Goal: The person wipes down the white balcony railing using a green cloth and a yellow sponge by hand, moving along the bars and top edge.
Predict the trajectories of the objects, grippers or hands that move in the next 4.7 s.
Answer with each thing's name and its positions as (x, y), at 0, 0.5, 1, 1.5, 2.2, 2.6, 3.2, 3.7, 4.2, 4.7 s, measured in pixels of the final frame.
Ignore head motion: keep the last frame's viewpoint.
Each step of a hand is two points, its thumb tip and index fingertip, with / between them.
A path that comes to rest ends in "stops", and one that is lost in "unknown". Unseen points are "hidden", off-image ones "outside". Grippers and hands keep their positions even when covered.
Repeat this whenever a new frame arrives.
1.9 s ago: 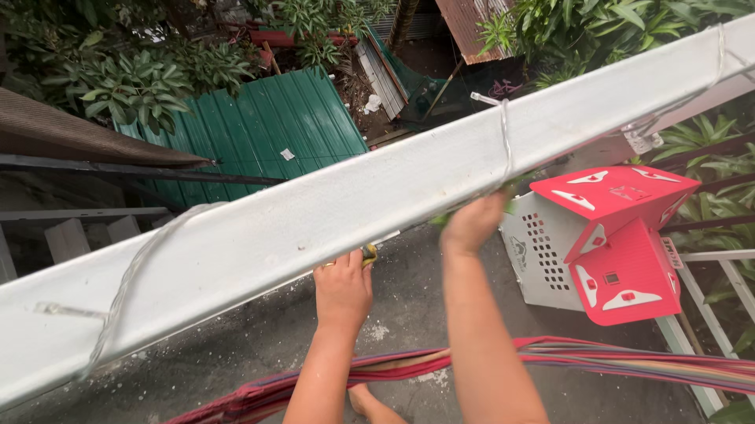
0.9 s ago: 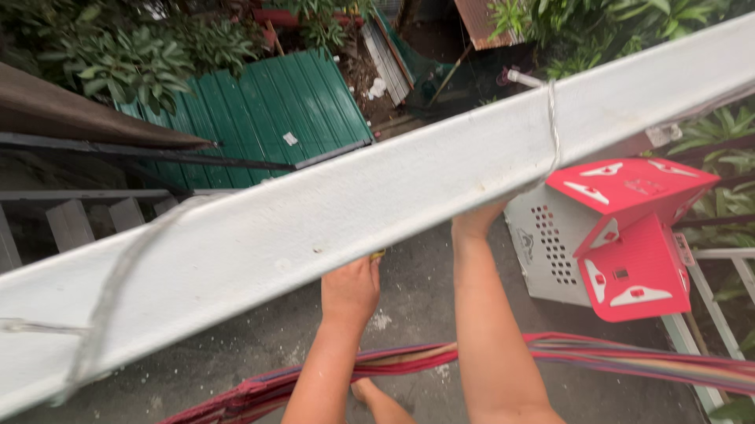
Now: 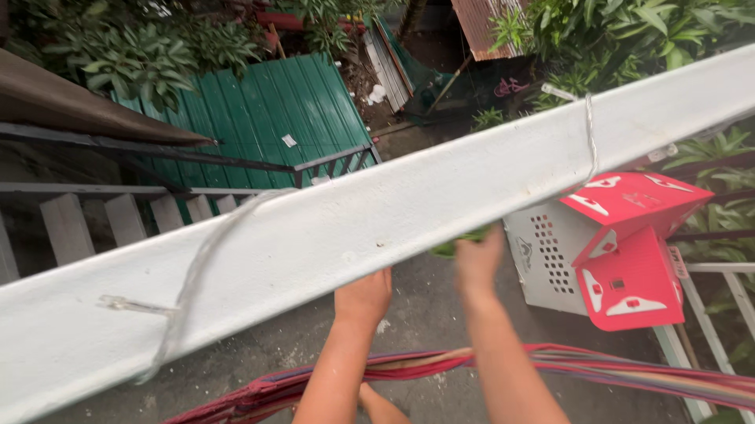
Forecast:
green cloth: (460, 240) hidden hidden hidden (442, 216) (391, 228) (382, 222) (213, 296) (385, 239) (37, 412)
yellow sponge: hidden hidden hidden (386, 247) (386, 248) (372, 249) outside outside outside outside
left hand: (388, 264)/(378, 242) (390, 263)/(383, 243) (384, 262)/(375, 241) (387, 258)/(378, 242) (386, 260)/(379, 243) (374, 256)/(368, 249) outside/(253, 423) outside outside outside
right hand: (454, 228)/(468, 212) (440, 201)/(427, 186) (456, 190)/(443, 175) (455, 179)/(449, 174) (446, 192)/(434, 182) (377, 230)/(378, 218) (388, 224)/(376, 211) (229, 278)/(204, 271) (388, 253)/(370, 219) (34, 399)/(9, 387)

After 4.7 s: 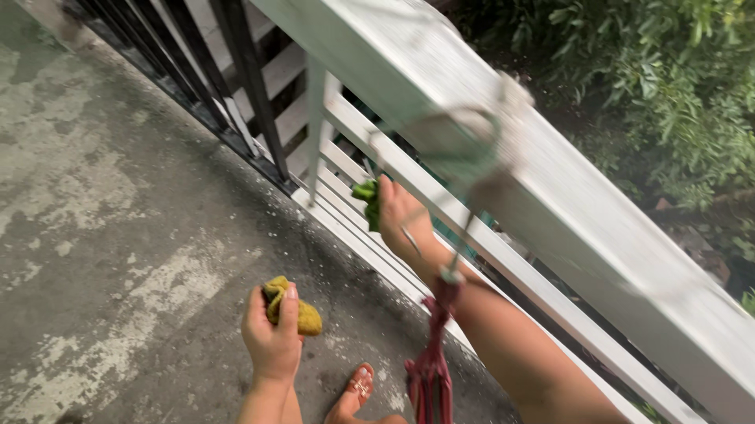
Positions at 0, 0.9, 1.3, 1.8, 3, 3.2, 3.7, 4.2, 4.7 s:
green cloth: (372, 201) (334, 172) (331, 167) (329, 162) (458, 265) (488, 281) (383, 206) (411, 227) (511, 303)
yellow sponge: (291, 307) (283, 266) (285, 263) (282, 268) (291, 274) (292, 271) (300, 278) (295, 273) (287, 289)
left hand: (291, 290)/(288, 297) (284, 246)/(278, 251) (287, 244)/(280, 252) (282, 246)/(279, 252) (295, 256)/(286, 267) (297, 254)/(289, 264) (307, 259)/(297, 270) (300, 256)/(291, 265) (290, 270)/(283, 280)
right hand: (383, 197)/(384, 179) (355, 193)/(336, 161) (344, 197)/(333, 159) (334, 174)/(327, 139) (466, 264)/(463, 244) (495, 288)/(501, 260) (374, 196)/(382, 171) (411, 236)/(420, 202) (512, 313)/(522, 285)

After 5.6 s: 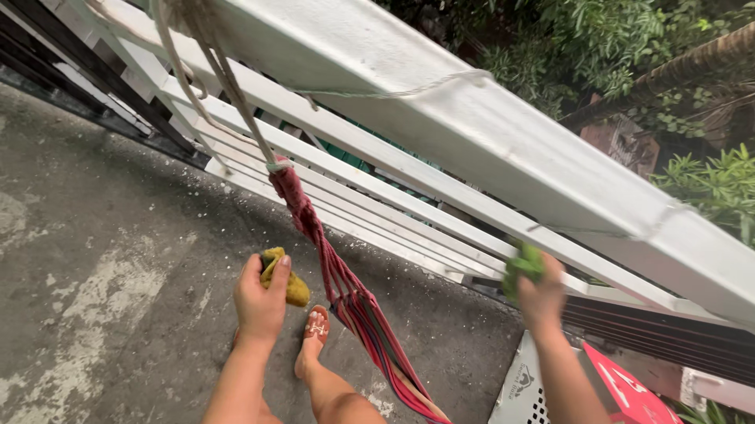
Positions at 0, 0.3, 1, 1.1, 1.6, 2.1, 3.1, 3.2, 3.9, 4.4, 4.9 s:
green cloth: (524, 269) (388, 200) (386, 215) (390, 208) (390, 234) (289, 155) (233, 138) (274, 158) (239, 140) (446, 260) (356, 223)
yellow sponge: (284, 277) (279, 280) (269, 282) (266, 270) (237, 281) (209, 305) (204, 270) (204, 272) (227, 260) (288, 237) (347, 216)
left hand: (285, 260)/(278, 268) (277, 263)/(273, 270) (265, 262)/(265, 270) (265, 256)/(263, 265) (230, 266)/(234, 279) (202, 290)/(207, 301) (197, 254)/(202, 266) (197, 255)/(202, 267) (224, 243)/(220, 257) (286, 250)/(282, 237) (355, 214)/(336, 196)
right hand: (523, 274)/(531, 251) (384, 205)/(379, 171) (371, 214)/(364, 184) (353, 206)/(347, 175) (399, 235)/(398, 221) (290, 165)/(287, 132) (243, 135)/(230, 105) (287, 157)/(275, 134) (246, 145)/(240, 115) (452, 270)/(448, 246) (368, 218)/(368, 217)

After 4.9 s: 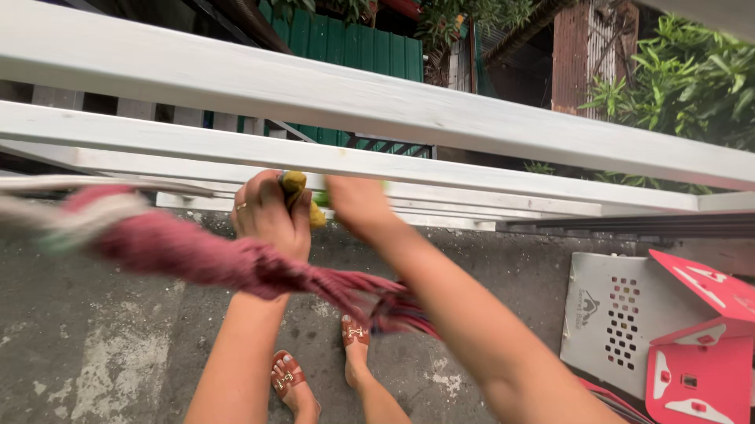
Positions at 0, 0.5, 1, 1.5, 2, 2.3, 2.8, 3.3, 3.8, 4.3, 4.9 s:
green cloth: (326, 197) (528, 240) (434, 268) (417, 233) (504, 232) (490, 231) (438, 268) hidden hidden hidden (312, 201)
yellow sponge: (302, 198) (306, 222) (300, 226) (393, 259) (383, 253) (388, 252) (421, 289) hidden hidden hidden (502, 217)
left hand: (310, 193)/(279, 179) (316, 208)/(295, 198) (313, 211)/(297, 202) (403, 253)/(385, 235) (393, 249)/(375, 228) (397, 247)/(380, 226) (430, 278)/(415, 265) (367, 263)/(358, 261) (297, 183)/(280, 169) (301, 171)/(281, 147) (334, 195)/(314, 171)
right hand: (337, 187)/(337, 185) (544, 242)/(541, 229) (460, 253)/(465, 225) (430, 229)/(437, 209) (523, 212)/(526, 201) (522, 219)/(520, 205) (463, 245)/(450, 244) (427, 281)/(432, 267) (407, 190)/(408, 179) (403, 213)/(401, 207) (483, 223)/(476, 215)

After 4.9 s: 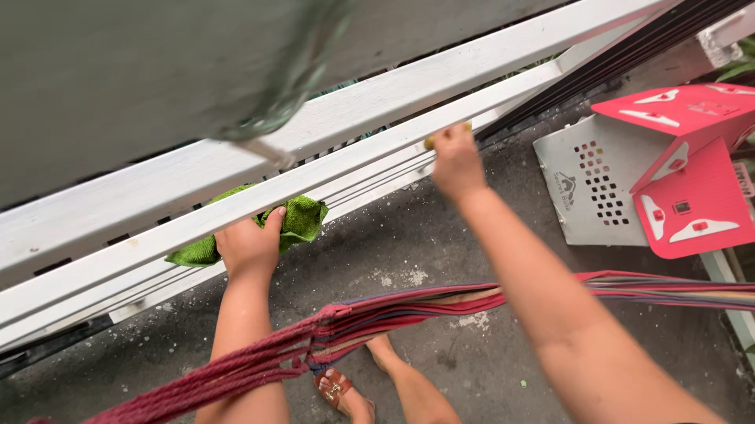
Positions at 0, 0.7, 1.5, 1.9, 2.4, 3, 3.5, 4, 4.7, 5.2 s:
green cloth: (265, 226) (266, 227) (266, 223) (266, 220) (265, 221) (263, 214) (255, 211) (256, 211) (259, 212) (263, 212)
yellow sponge: (446, 137) (439, 145) (425, 148) (416, 148) (425, 141) (432, 137) (471, 113) (451, 131) (419, 150) (427, 145)
left hand: (280, 209)/(251, 199) (283, 206)/(253, 194) (290, 207)/(260, 192) (290, 206)/(254, 189) (289, 202)/(253, 186) (288, 201)/(258, 187) (283, 197)/(254, 186) (285, 196)/(259, 188) (285, 194)/(251, 177) (290, 191)/(258, 177)
right hand: (433, 152)/(422, 149) (430, 159)/(419, 151) (420, 153)/(421, 152) (417, 142)/(413, 143) (425, 134)/(424, 131) (424, 131)/(428, 129) (471, 111)/(479, 102) (456, 139)/(458, 122) (417, 146)/(415, 151) (426, 138)/(425, 145)

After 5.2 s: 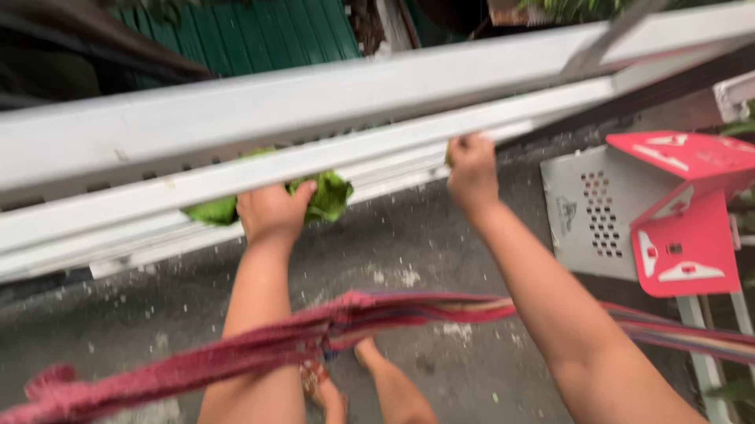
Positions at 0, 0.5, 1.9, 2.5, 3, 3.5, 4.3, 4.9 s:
green cloth: (281, 198) (278, 199) (275, 197) (275, 202) (272, 205) (269, 200) (225, 313) (51, 289)
yellow sponge: (454, 154) (451, 148) (446, 149) (437, 152) (450, 151) (435, 154) (272, 335) outside
left hand: (312, 181)/(280, 161) (309, 190)/(278, 172) (305, 185)/(275, 173) (307, 189)/(280, 174) (303, 189)/(276, 178) (307, 186)/(275, 177) (248, 301)/(262, 296) outside/(148, 403)
right hand: (455, 147)/(453, 153) (453, 148)/(448, 144) (449, 151)/(445, 160) (443, 159)/(434, 147) (453, 154)/(446, 156) (437, 144)/(435, 158) (266, 284)/(256, 269) (105, 282)/(28, 275)

